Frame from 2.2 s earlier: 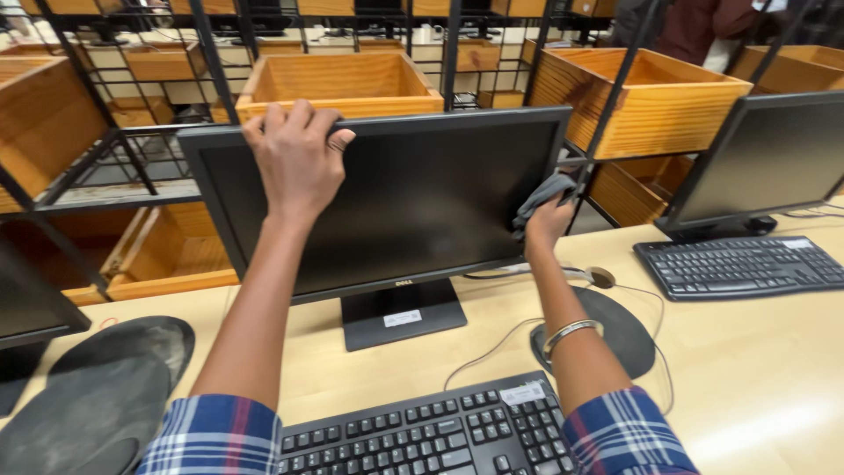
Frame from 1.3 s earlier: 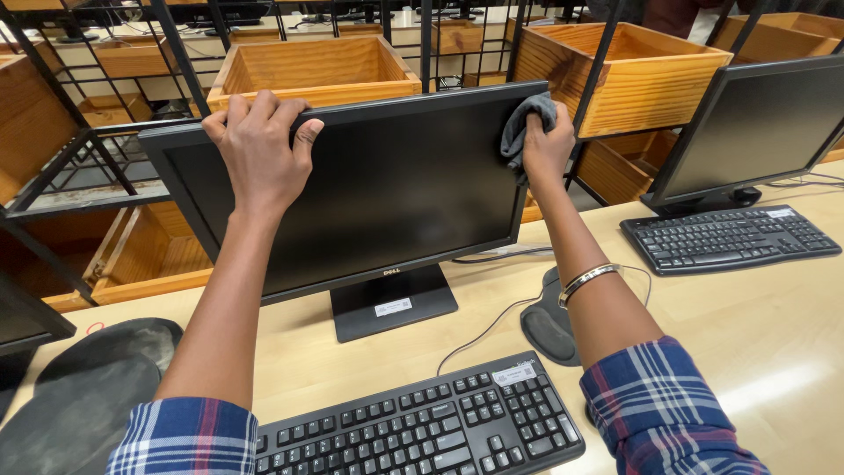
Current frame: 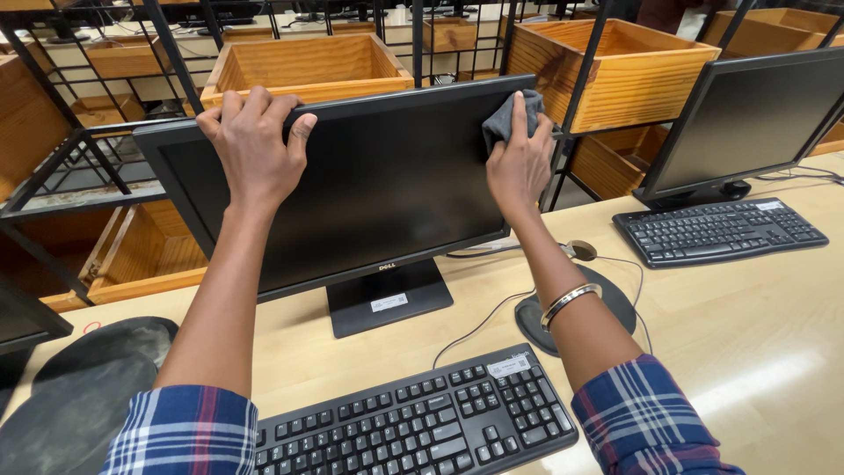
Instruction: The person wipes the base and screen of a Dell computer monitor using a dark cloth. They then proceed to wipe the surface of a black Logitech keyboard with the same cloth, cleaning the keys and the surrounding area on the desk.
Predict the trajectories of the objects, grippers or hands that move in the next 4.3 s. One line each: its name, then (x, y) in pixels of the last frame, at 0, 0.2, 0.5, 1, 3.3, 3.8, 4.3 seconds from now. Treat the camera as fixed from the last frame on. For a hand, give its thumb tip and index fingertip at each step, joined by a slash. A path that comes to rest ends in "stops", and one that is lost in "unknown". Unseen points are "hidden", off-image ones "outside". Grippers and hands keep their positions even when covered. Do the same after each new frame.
dark gray cloth: (509, 119) (514, 119) (520, 110) (509, 107) (534, 124) (523, 200) (505, 248)
left hand: (312, 117)/(293, 111) (313, 116)/(294, 111) (316, 117)/(295, 111) (318, 119)/(297, 114) (329, 120)/(307, 115) unknown
right hand: (504, 145)/(522, 90) (515, 145)/(524, 95) (517, 139)/(542, 87) (498, 140)/(519, 84) (551, 83)/(546, 93) (524, 195)/(528, 172) (507, 237)/(508, 222)

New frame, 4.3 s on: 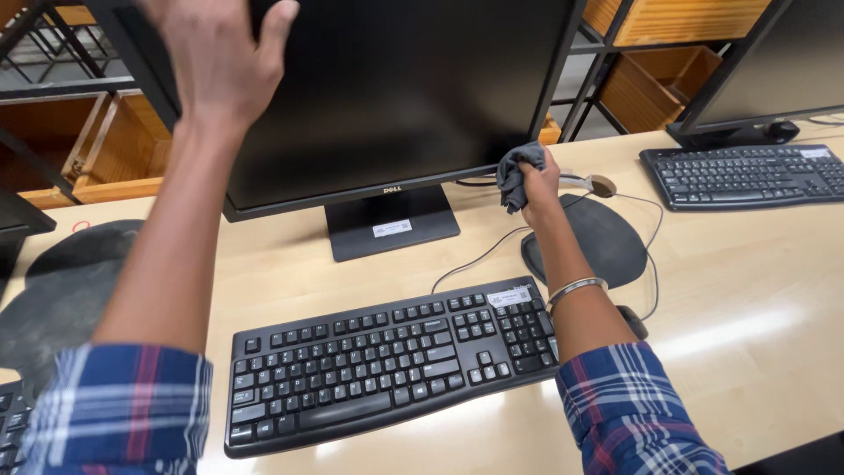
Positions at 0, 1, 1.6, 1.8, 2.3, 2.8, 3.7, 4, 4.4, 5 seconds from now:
dark gray cloth: (517, 173) (509, 159) (474, 186) (400, 197) (236, 242) (223, 137) (239, 209) (247, 229) outside (293, 203)
left hand: (287, 10)/(252, 3) (191, 161)/(236, 165) (201, 156)/(242, 176) (203, 155)/(241, 172) (196, 157)/(243, 166) (169, 119)/(200, 106) (160, 76)/(157, 45) (163, 74)/(167, 47) (75, 63)/(187, 49) (140, 71)/(191, 56)
right hand: (521, 161)/(524, 144) (510, 177)/(522, 138) (476, 193)/(486, 161) (405, 207)/(408, 175) (245, 251)/(237, 211) (245, 155)/(218, 100) (260, 225)/(225, 179) (262, 224)/(227, 192) (162, 34)/outside (284, 236)/(247, 207)

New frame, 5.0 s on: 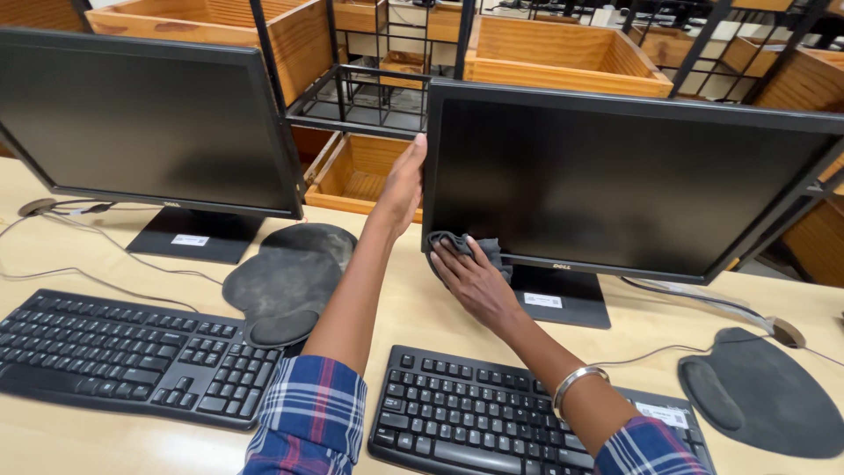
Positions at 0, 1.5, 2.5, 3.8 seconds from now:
dark gray cloth: (470, 255) (503, 189) (602, 238) (577, 216)
left hand: (414, 136)/(440, 130) (421, 125)/(445, 129) (419, 123)/(434, 125) (412, 123)/(412, 160)
right hand: (452, 280)/(434, 248) (468, 240)/(469, 183) (554, 260)/(563, 222) (555, 257)/(534, 223)

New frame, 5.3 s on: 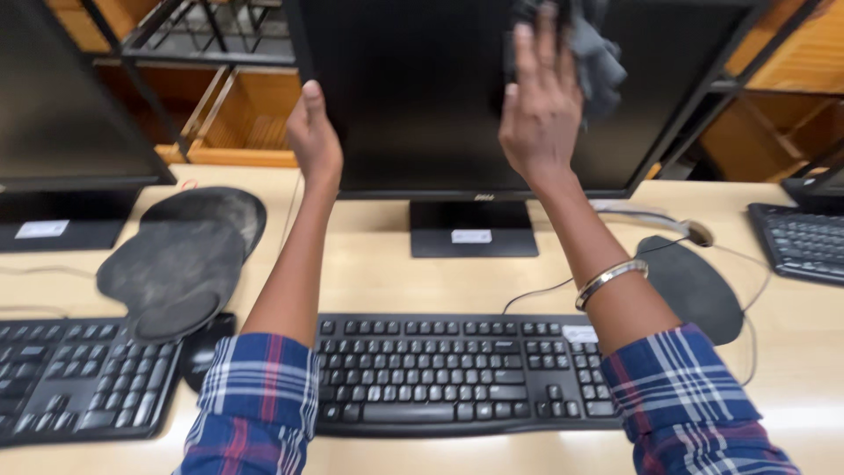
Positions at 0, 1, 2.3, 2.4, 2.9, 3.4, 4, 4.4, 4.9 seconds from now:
dark gray cloth: (580, 55) (617, 60) (445, 128) (532, 58) (581, 177) (542, 243) (535, 196) (540, 219) (450, 212)
left hand: (310, 83)/(323, 117) (310, 89)/(321, 130) (304, 94)/(317, 135) (298, 93)/(312, 137) (309, 92)/(336, 107) (382, 196)/(308, 182) (437, 244)/(415, 213) (436, 250)/(412, 213) (426, 268)/(401, 220)
right hand: (519, 89)/(527, 28) (542, 70)/(579, 13) (436, 168)/(422, 151) (507, 110)/(479, 79) (553, 204)/(576, 163) (510, 252)/(506, 221) (502, 197)/(507, 181) (505, 223)/(502, 220) (429, 227)/(417, 208)

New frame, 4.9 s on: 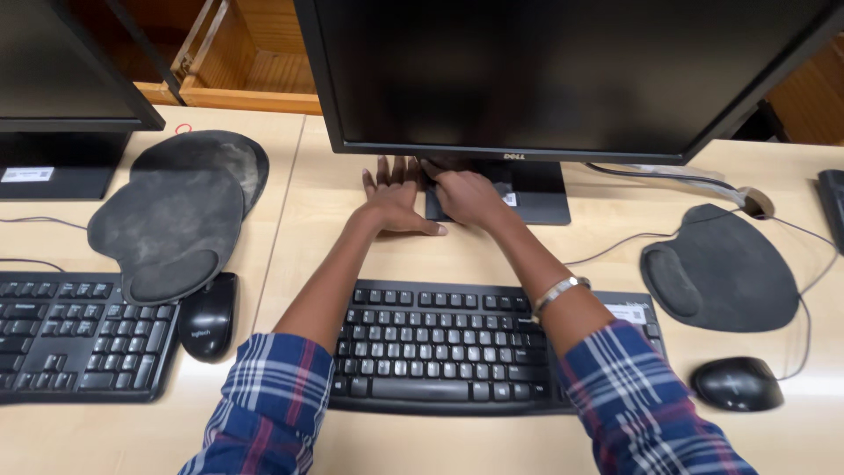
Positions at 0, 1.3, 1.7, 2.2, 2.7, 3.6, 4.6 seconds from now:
dark gray cloth: (468, 178) (580, 194) (577, 180) (528, 210) (542, 207) (511, 203) (579, 171)
left hand: (440, 238)/(414, 183) (440, 239)/(425, 178) (441, 236)/(427, 170) (438, 235)/(424, 170) (452, 211)/(423, 184) (438, 175)/(413, 158) (441, 237)/(419, 176)
right hand: (445, 193)/(432, 171) (539, 187)/(542, 182) (531, 166)/(537, 155) (517, 232)/(489, 213) (523, 231)/(504, 205) (487, 224)/(472, 199) (537, 155)/(541, 142)

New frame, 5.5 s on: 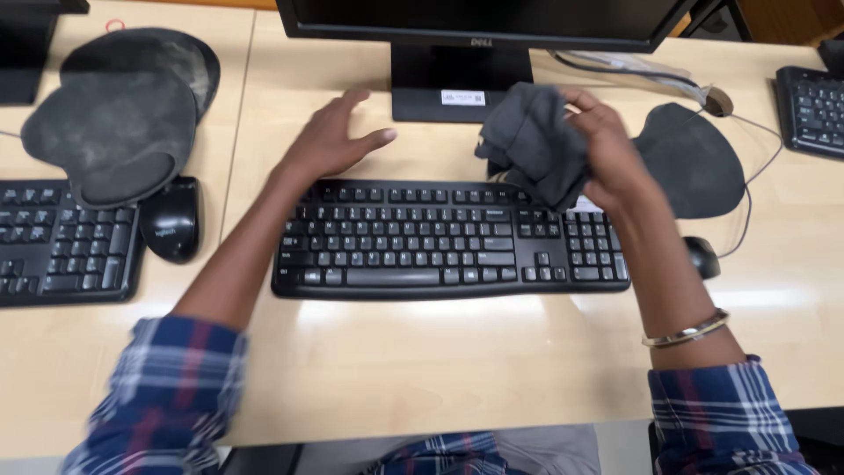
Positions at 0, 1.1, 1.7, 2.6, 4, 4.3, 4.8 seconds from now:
dark gray cloth: (533, 142) (299, 208) (359, 192) (311, 250) (411, 257) (466, 272) (429, 264)
left hand: (395, 138)/(363, 92) (336, 322)/(238, 207) (364, 309)/(266, 203) (323, 304)/(232, 228) (326, 297)/(284, 242) (359, 313)/(311, 239) (372, 311)/(319, 237)
right hand: (567, 124)/(548, 100) (347, 226)/(292, 200) (397, 209)/(353, 176) (352, 262)/(298, 254) (407, 291)/(375, 270) (460, 309)/(434, 291) (422, 300)/(393, 287)

